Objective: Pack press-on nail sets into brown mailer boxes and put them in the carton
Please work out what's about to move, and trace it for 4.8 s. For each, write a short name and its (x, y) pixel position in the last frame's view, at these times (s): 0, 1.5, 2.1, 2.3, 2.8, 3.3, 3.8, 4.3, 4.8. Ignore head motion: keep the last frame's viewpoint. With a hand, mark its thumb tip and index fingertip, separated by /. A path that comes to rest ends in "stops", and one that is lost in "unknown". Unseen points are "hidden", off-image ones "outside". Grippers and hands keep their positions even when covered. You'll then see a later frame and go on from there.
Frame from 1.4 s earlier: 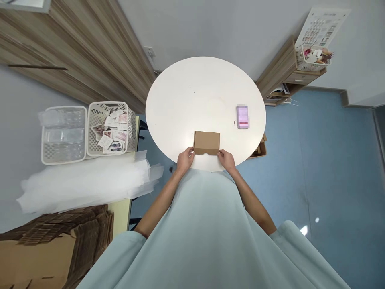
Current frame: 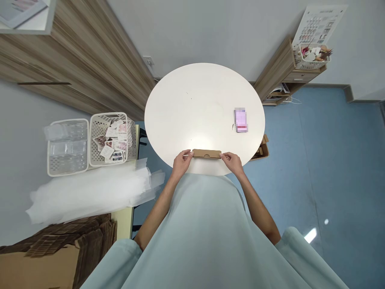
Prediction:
small brown mailer box: (207, 154) (213, 166) (230, 187) (239, 189) (284, 180) (294, 164) (288, 150) (280, 143) (271, 144)
left hand: (193, 152)/(192, 151) (202, 171)/(200, 168) (219, 193)/(217, 187) (227, 195)/(224, 189) (272, 183)/(264, 176) (281, 169)/(274, 165) (276, 154)/(273, 153) (280, 147)/(276, 148) (273, 147)/(272, 147)
right hand: (220, 154)/(221, 158) (225, 172)/(224, 167) (243, 194)/(244, 188) (253, 197)/(252, 192) (301, 190)/(295, 186) (310, 171)/(306, 172) (298, 156)/(297, 155) (283, 149)/(284, 148) (271, 148)/(273, 148)

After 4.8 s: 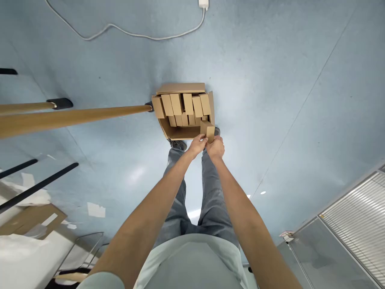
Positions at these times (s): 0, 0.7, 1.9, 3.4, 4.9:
small brown mailer box: (208, 131) (207, 125) outside hidden hidden
right hand: (206, 139)/(211, 139) (208, 135)/(209, 133) outside unknown

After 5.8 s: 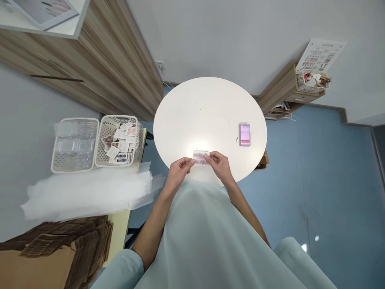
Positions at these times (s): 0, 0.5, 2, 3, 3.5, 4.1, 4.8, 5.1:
card of pink press-on nails: (201, 157) (188, 162) (181, 160) (181, 155) (183, 155) (185, 157) (185, 158) (182, 161)
left hand: (197, 159)/(194, 164) (180, 162)/(193, 160) (171, 163)/(178, 156) (183, 167)/(175, 150) (176, 159)/(172, 143) (177, 158)/(176, 147) (182, 160)/(181, 151) (176, 163)/(178, 154)
right hand: (205, 156)/(205, 158) (194, 157)/(190, 160) (186, 155)/(186, 158) (190, 152)/(191, 158) (183, 164)/(187, 170) (192, 159)/(193, 163) (183, 165)/(189, 159) (185, 162)/(182, 161)

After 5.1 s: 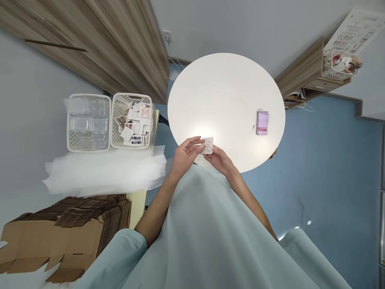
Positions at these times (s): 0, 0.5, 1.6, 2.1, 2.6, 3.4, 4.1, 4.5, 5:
card of pink press-on nails: (207, 145) (190, 147) (187, 143) hidden hidden (187, 143) stops
clear hinged plastic case: hidden hidden hidden hidden hidden (71, 105) (159, 123) (191, 142) (217, 152)
left hand: (204, 146)/(202, 138) (188, 151)/(186, 144) (153, 149)/(153, 142) (93, 133)/(85, 127) (82, 124)/(75, 122) (86, 112)/(61, 106) (159, 131)/(152, 117) (189, 147)/(190, 135) (218, 161)/(218, 136)
right hand: (211, 146)/(205, 146) (186, 150)/(191, 138) (185, 149)/(185, 135) (166, 140)/(165, 123) (162, 141)/(164, 127) (169, 144)/(172, 132) (170, 144)/(175, 127) (187, 150)/(192, 130) (212, 160)/(215, 144)

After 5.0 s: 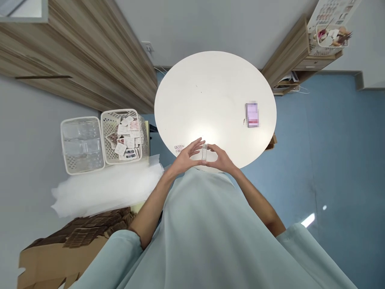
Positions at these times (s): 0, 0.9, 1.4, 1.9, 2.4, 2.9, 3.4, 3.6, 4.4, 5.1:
clear hinged plastic case: (205, 153) (225, 154) (231, 151) (233, 143) (231, 143) (228, 141) (206, 147) (194, 150) (146, 153) (143, 156)
left hand: (206, 163)/(203, 137) (232, 161)/(229, 146) (237, 157)/(232, 144) (239, 149)/(231, 136) (230, 140)/(223, 134) (221, 139)/(218, 138) (200, 143)/(199, 142) (188, 148)/(189, 143) (139, 153)/(143, 148) (136, 158)/(140, 151)
right hand: (202, 162)/(202, 145) (225, 165)/(221, 150) (231, 161)/(229, 148) (232, 152)/(234, 140) (229, 149)/(233, 134) (235, 144)/(234, 132) (215, 158)/(210, 158) (199, 162)/(195, 165) (180, 154)/(180, 143) (185, 153)/(185, 146)

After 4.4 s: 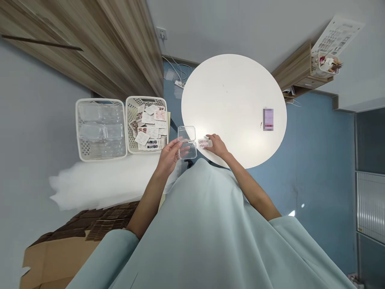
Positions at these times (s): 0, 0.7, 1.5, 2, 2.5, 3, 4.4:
card of pink press-on nails: (205, 144) (206, 144) (198, 148) (195, 157) (193, 159) (194, 161) (193, 151)
clear hinged plastic case: (187, 143) (183, 146) (194, 149) (194, 151) (192, 154) (193, 156) (193, 151)
left hand: (183, 142)/(182, 137) (179, 147)/(178, 141) (188, 150)/(190, 143) (187, 153)/(189, 144) (185, 155)/(186, 146) (185, 157)/(188, 148) (187, 147)/(188, 141)
right hand: (205, 148)/(206, 137) (207, 147)/(209, 141) (203, 147)/(204, 143) (199, 157)/(197, 152) (198, 150)/(198, 148) (196, 134)/(197, 139) (200, 155)/(202, 159)

